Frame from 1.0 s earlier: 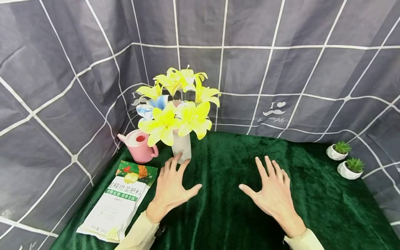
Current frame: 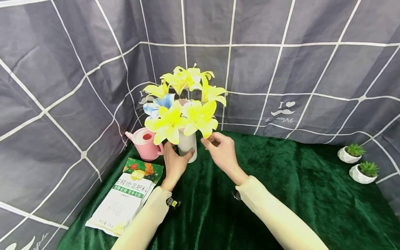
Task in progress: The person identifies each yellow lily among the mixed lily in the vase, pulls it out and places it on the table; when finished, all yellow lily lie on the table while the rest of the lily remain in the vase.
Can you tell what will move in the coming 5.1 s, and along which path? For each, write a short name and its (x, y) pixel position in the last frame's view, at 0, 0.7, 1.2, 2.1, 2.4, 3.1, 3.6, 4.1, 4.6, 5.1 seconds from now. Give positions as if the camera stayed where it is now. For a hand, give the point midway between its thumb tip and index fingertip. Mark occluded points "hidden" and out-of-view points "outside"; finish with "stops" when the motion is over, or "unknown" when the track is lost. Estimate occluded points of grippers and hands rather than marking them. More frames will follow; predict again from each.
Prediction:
yellow lily: (201, 119) (200, 119) (201, 119) (215, 121) (228, 121) (304, 126) (330, 133) (327, 149) (322, 151) (322, 150)
right hand: (204, 139) (197, 128) (196, 127) (206, 122) (213, 122) (276, 132) (323, 150) (329, 165) (324, 168) (325, 169)

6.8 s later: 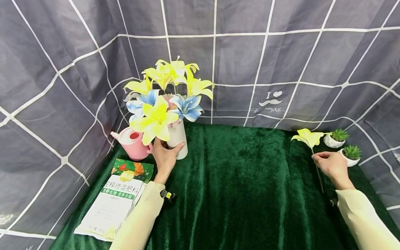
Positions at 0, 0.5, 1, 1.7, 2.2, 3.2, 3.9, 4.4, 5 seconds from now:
yellow lily: (154, 120) (154, 120) (154, 120) (157, 120) (156, 118) (165, 118) (173, 114) (185, 111) (185, 116)
right hand: (316, 156) (317, 152) (244, 138) (164, 130) (165, 129) (167, 124) (172, 124) (179, 123) (179, 122)

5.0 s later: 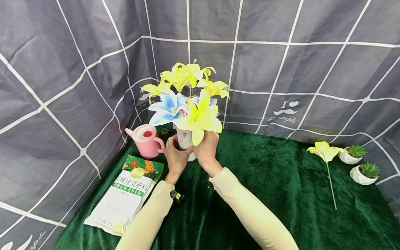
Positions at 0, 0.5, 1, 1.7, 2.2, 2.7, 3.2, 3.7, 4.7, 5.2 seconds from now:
yellow lily: (200, 118) (212, 120) (213, 120) (205, 102) (215, 101) (231, 106) (256, 107) (297, 107) (302, 143) (299, 145)
right hand: (194, 124) (198, 124) (201, 125) (196, 117) (201, 117) (212, 116) (232, 116) (271, 123) (304, 158) (302, 159)

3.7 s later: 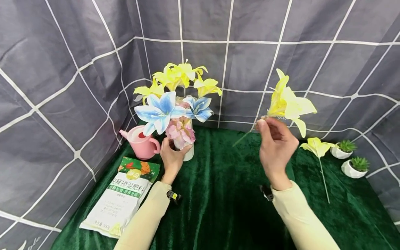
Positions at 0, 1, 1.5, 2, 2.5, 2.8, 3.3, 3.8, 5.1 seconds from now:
yellow lily: (288, 103) (295, 139) (292, 141) (290, 143) stops
right hand: (264, 120) (297, 154) (295, 155) (295, 156) (288, 144) (268, 127) (224, 103) (204, 104) (197, 108)

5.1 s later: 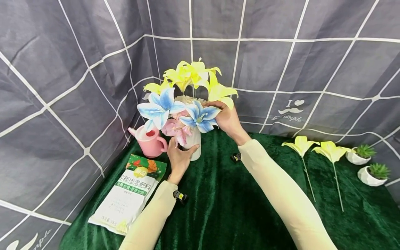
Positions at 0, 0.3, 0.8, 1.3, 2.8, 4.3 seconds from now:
yellow lily: (220, 92) (221, 92) (222, 91) (224, 87) (241, 81) hidden
right hand: (205, 107) (207, 106) (208, 105) (209, 104) (221, 95) unknown

